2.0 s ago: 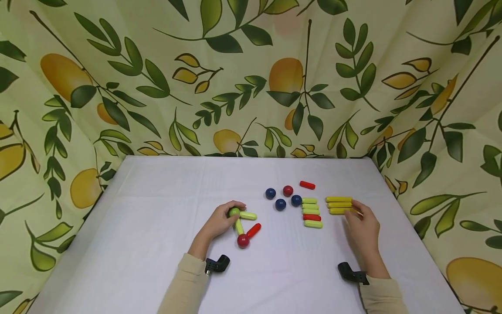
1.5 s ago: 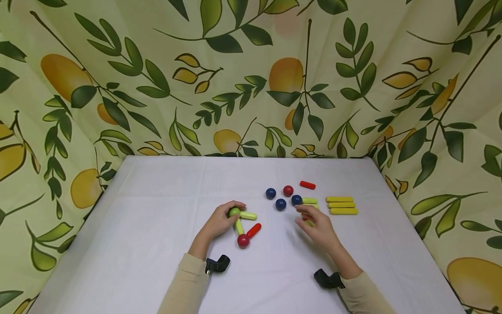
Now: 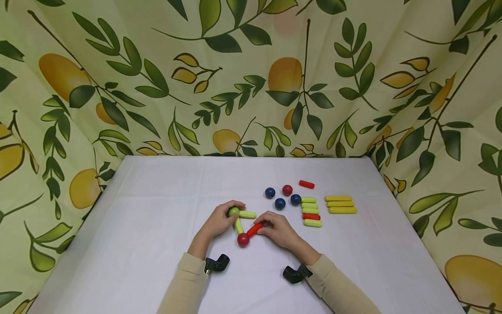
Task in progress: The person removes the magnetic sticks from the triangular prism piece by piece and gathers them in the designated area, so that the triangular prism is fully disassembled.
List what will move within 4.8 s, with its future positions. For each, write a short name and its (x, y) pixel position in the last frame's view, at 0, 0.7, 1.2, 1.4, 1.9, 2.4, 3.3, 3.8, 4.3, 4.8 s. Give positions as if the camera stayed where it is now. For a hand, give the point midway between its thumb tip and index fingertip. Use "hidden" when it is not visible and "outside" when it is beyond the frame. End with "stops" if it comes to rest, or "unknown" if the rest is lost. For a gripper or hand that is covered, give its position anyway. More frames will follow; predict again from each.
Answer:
short red magnetic stick: (254, 229) (262, 221) (300, 226) (313, 229) stops
short light green magnetic stick: (247, 215) (247, 215) (247, 215) (247, 215) (247, 215) (247, 215) (248, 214) (249, 215) (253, 210) (284, 217)
right hand: (257, 230) (267, 221) (306, 228) (320, 231) (325, 231) (319, 222) (252, 215) (252, 217) (257, 213) (289, 221)

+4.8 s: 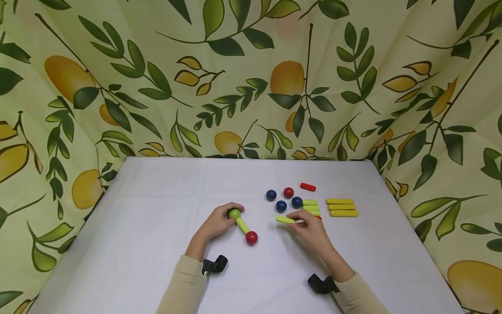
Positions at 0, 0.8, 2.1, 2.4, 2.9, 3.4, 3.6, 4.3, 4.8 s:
short light green magnetic stick: (285, 220) (318, 236) stops
red magnetic ball: (251, 237) (260, 227) (261, 226) (261, 225) (262, 225) (262, 214) (255, 204) stops
left hand: (241, 216) (243, 222) stops
right hand: (290, 224) (326, 238) (267, 230) (263, 227) (264, 228) (263, 215) (257, 206) (259, 207) (253, 225)

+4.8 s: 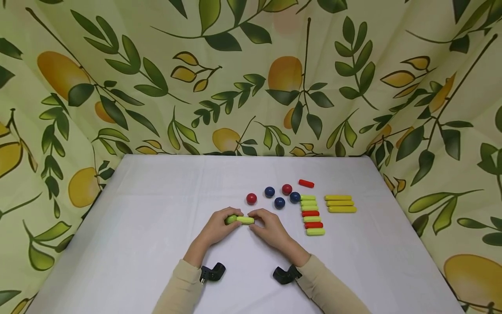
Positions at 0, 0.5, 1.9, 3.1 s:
short light green magnetic stick: (246, 220) (248, 219) (316, 238) hidden
light green magnetic ball: (231, 219) (233, 219) (233, 217) (234, 202)
left hand: (244, 221) (243, 221) (242, 219) (242, 203)
right hand: (251, 222) (253, 222) (325, 240) (301, 243)

